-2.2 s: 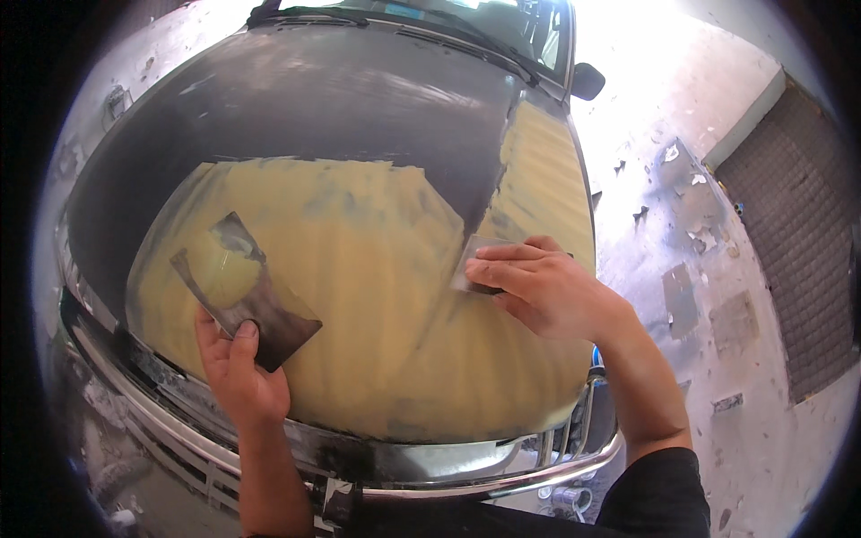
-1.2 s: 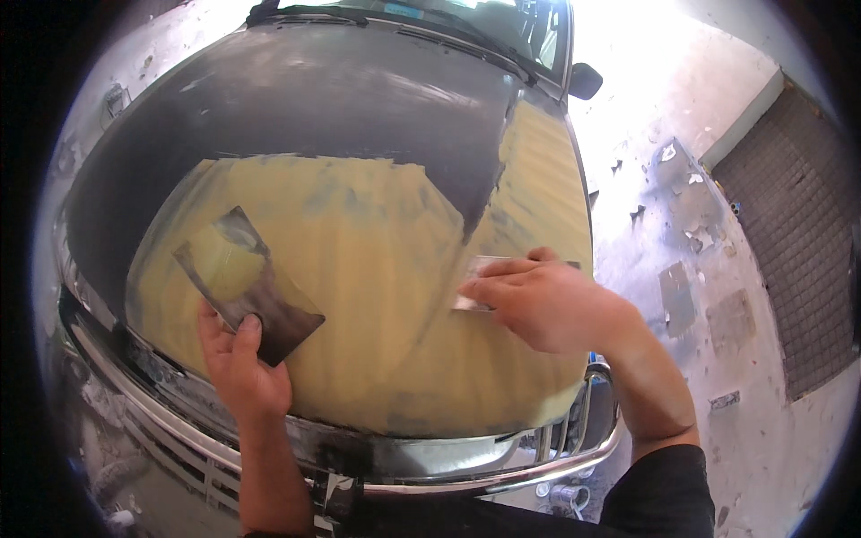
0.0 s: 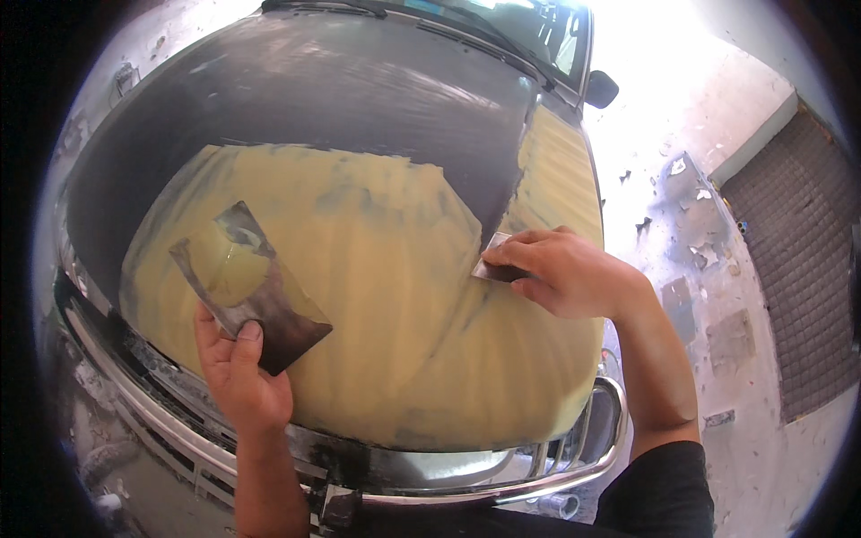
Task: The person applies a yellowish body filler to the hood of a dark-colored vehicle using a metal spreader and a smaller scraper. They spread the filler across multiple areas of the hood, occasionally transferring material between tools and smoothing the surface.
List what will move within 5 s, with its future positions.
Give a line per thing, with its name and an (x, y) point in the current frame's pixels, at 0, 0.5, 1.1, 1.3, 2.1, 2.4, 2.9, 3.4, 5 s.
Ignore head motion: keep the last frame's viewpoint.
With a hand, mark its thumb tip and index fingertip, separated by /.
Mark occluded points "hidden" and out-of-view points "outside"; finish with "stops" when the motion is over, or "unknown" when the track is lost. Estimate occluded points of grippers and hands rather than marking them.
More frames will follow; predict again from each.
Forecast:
wide metal spreader plate with yellow filler: (250, 286) (257, 285) (236, 307) (247, 300) (257, 293) (254, 292) (260, 291) (329, 339) outside
smaller metal scraper: (500, 260) (535, 255) (473, 196) (470, 155) (484, 318) (508, 330) (496, 301) (542, 453) outside
left hand: (249, 331)/(217, 278) (259, 333)/(229, 275) (238, 359)/(209, 294) (244, 343)/(220, 285) (249, 332)/(229, 277) (249, 328)/(229, 274) (256, 328)/(237, 273) (319, 383)/(306, 318) outside
right hand: (526, 283)/(494, 257) (543, 303)/(513, 244) (482, 229)/(465, 187) (483, 169)/(472, 146) (500, 346)/(468, 311) (526, 355)/(492, 319) (516, 335)/(486, 298) (529, 489)/(539, 440) outside/(282, 506)

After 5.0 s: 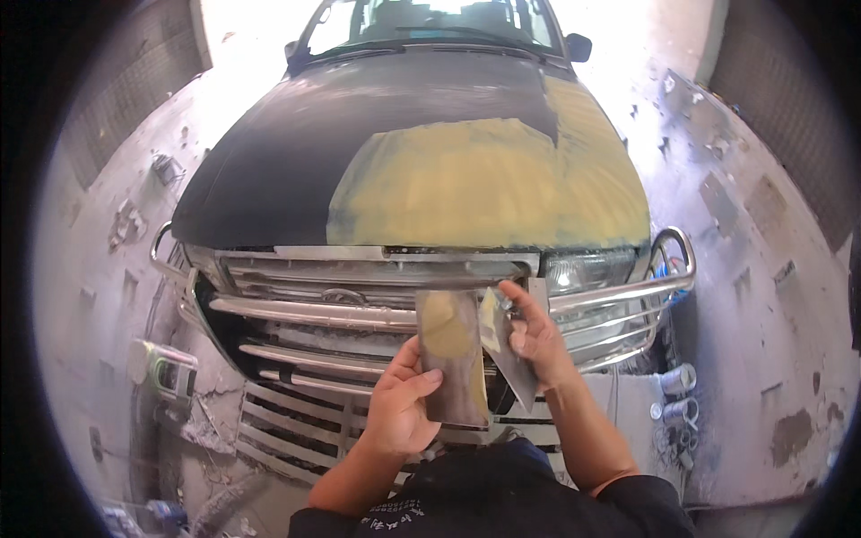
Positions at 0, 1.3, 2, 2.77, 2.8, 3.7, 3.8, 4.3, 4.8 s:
wide metal spreader plate with yellow filler: (451, 356) (512, 398) (404, 413) (436, 369) (441, 367) (600, 341) (603, 345) (615, 372) (617, 407)
smaller metal scraper: (506, 347) (547, 404) (424, 401) (493, 366) (493, 362) (626, 347) (637, 346) (647, 377) (645, 419)
left hand: (437, 376)/(443, 331) (513, 429)/(526, 389) (392, 413)/(404, 384) (426, 380)/(426, 358) (431, 380)/(432, 358) (397, 193)/(370, 165) (407, 173)/(376, 149) (497, 148)/(474, 121) (541, 153)/(528, 125)
right hand: (513, 344)/(505, 289) (558, 396)/(576, 328) (455, 431)/(422, 405) (504, 372)/(551, 328) (505, 370)/(550, 327) (611, 355)/(653, 335) (616, 359)/(653, 341) (623, 386)/(665, 380) (623, 425)/(662, 425)

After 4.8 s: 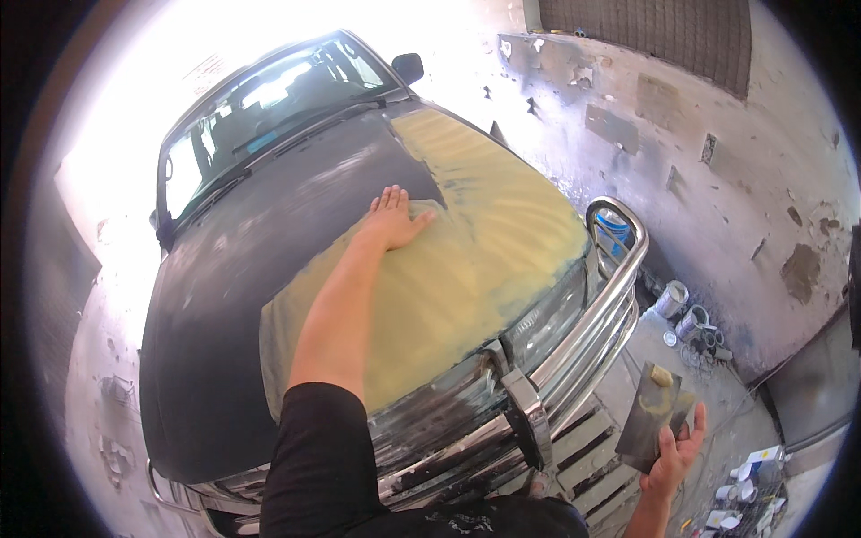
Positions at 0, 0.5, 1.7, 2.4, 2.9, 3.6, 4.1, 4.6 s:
wide metal spreader plate with yellow filler: (651, 417) (635, 402) (623, 377) (619, 377) (456, 441) (216, 440) (207, 433) (201, 425)
smaller metal scraper: (682, 410) (665, 392) hidden hidden hidden (245, 428) (226, 450) (200, 412)
left hand: (432, 215)/(402, 190) (488, 307)/(480, 259) (373, 374)/(329, 337) (289, 425)/(253, 398) (367, 443)/(345, 398) (215, 448)/(213, 436) (208, 444)/(205, 430) (205, 439)/(203, 424)
right hand: (666, 431)/(700, 402) (652, 414)/(682, 381) (636, 386)/(665, 350) (637, 387)/(662, 346) (468, 461)/(511, 393) (247, 431)/(244, 388) (246, 474)/(216, 425) (229, 438)/(190, 411)

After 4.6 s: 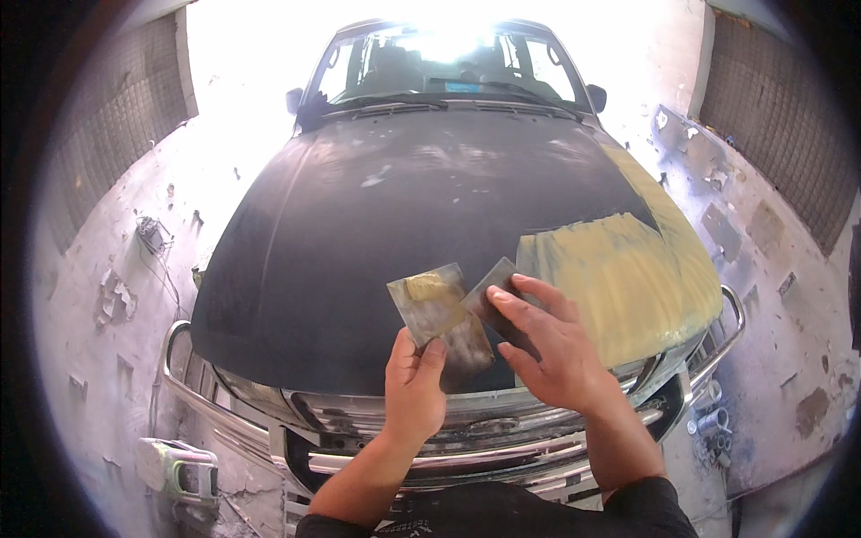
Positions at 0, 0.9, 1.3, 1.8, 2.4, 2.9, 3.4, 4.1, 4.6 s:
wide metal spreader plate with yellow filler: (440, 320) (386, 274) (393, 283) stops
smaller metal scraper: (499, 304) (512, 185) (462, 163) (448, 172) (460, 198) (463, 170) (462, 185) (473, 164) (500, 186)
left hand: (438, 340)/(442, 320) (385, 284)/(382, 268) (394, 303)/(389, 283) stops
right hand: (514, 347)/(501, 297) (535, 193)/(509, 175) (473, 164)/(458, 159) (463, 172)/(451, 166) (479, 198)/(463, 193) (478, 171)/(461, 163) (481, 183)/(462, 180) (487, 165)/(466, 159) (521, 185)/(494, 181)

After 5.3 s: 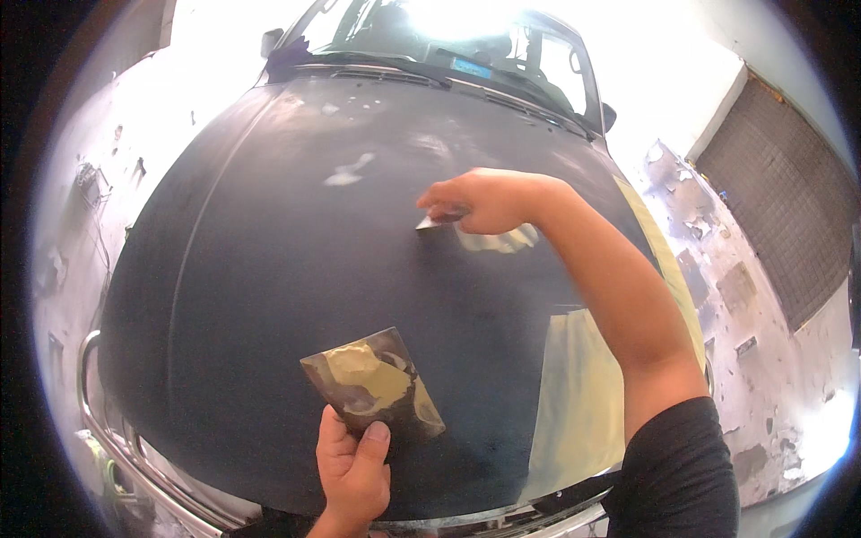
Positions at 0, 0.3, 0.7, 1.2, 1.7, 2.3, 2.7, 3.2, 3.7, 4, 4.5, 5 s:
wide metal spreader plate with yellow filler: (373, 390) (367, 391) (370, 390) (368, 390) (372, 390) (370, 390) (372, 394) (372, 386) (366, 383) (365, 368) (353, 380) (353, 383)
smaller metal scraper: (439, 219) (478, 248) (527, 263) (474, 262) (480, 200) (510, 239) (454, 182) (510, 265) (425, 325) (430, 348) (464, 177) (422, 186)
left hand: (377, 427)/(366, 391) (374, 428)/(360, 390) (374, 425)/(360, 388) (375, 427)/(361, 390) (377, 425)/(365, 390) (375, 424)/(362, 389) (381, 431)/(361, 385) (377, 421)/(362, 381) (373, 413)/(360, 369) (380, 413)/(365, 367) (363, 413)/(343, 369) (363, 418)/(342, 373)
right hand: (471, 222)/(425, 201) (514, 250)/(464, 234) (559, 272)/(513, 252) (511, 271)/(468, 254) (502, 211)/(469, 186) (539, 254)/(500, 230) (483, 184)/(453, 168) (542, 273)/(508, 256) (454, 385)/(403, 357) (458, 403)/(399, 384) (487, 183)/(461, 162) (446, 196)/(422, 180)

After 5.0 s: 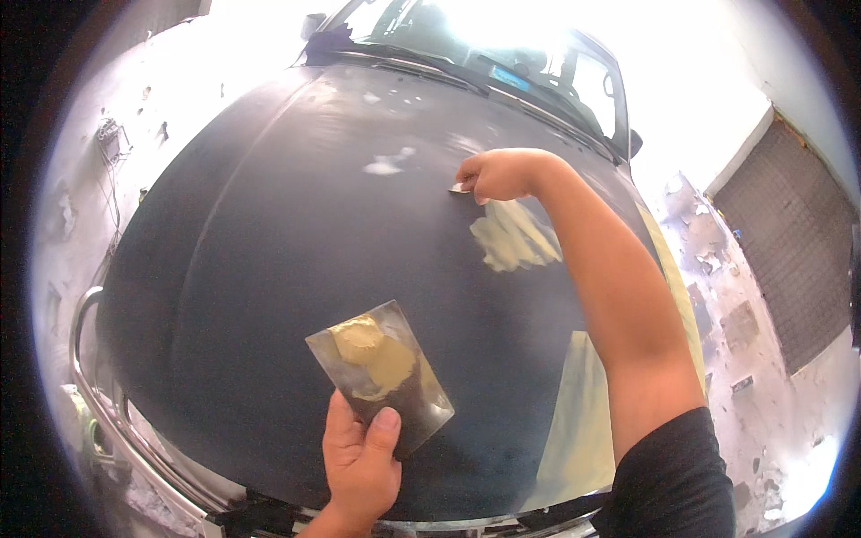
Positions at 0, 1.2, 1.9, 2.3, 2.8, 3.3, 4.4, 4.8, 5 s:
wide metal spreader plate with yellow filler: (381, 377) (382, 381) (379, 377) (380, 376) (375, 378) (374, 376) (355, 378) stops
smaller metal scraper: (464, 188) (486, 183) (549, 284) (523, 185) (540, 227) (580, 286) (505, 175) (550, 224) (575, 264)
left hand: (388, 414)/(370, 365) (391, 421)/(366, 371) (386, 414)/(366, 364) (385, 418)/(362, 366) (381, 420)/(360, 367) (374, 412)/(347, 354) (353, 408)/(331, 360) (348, 408)/(327, 361) (352, 405)/(336, 361)
right hand: (488, 201)/(463, 182) (505, 192)/(480, 171) (574, 297)/(539, 267) (543, 198)/(515, 170) (565, 240)/(531, 216) (593, 307)/(569, 268) (525, 184)/(506, 163) (573, 240)/(545, 215) (598, 280)/(573, 249)

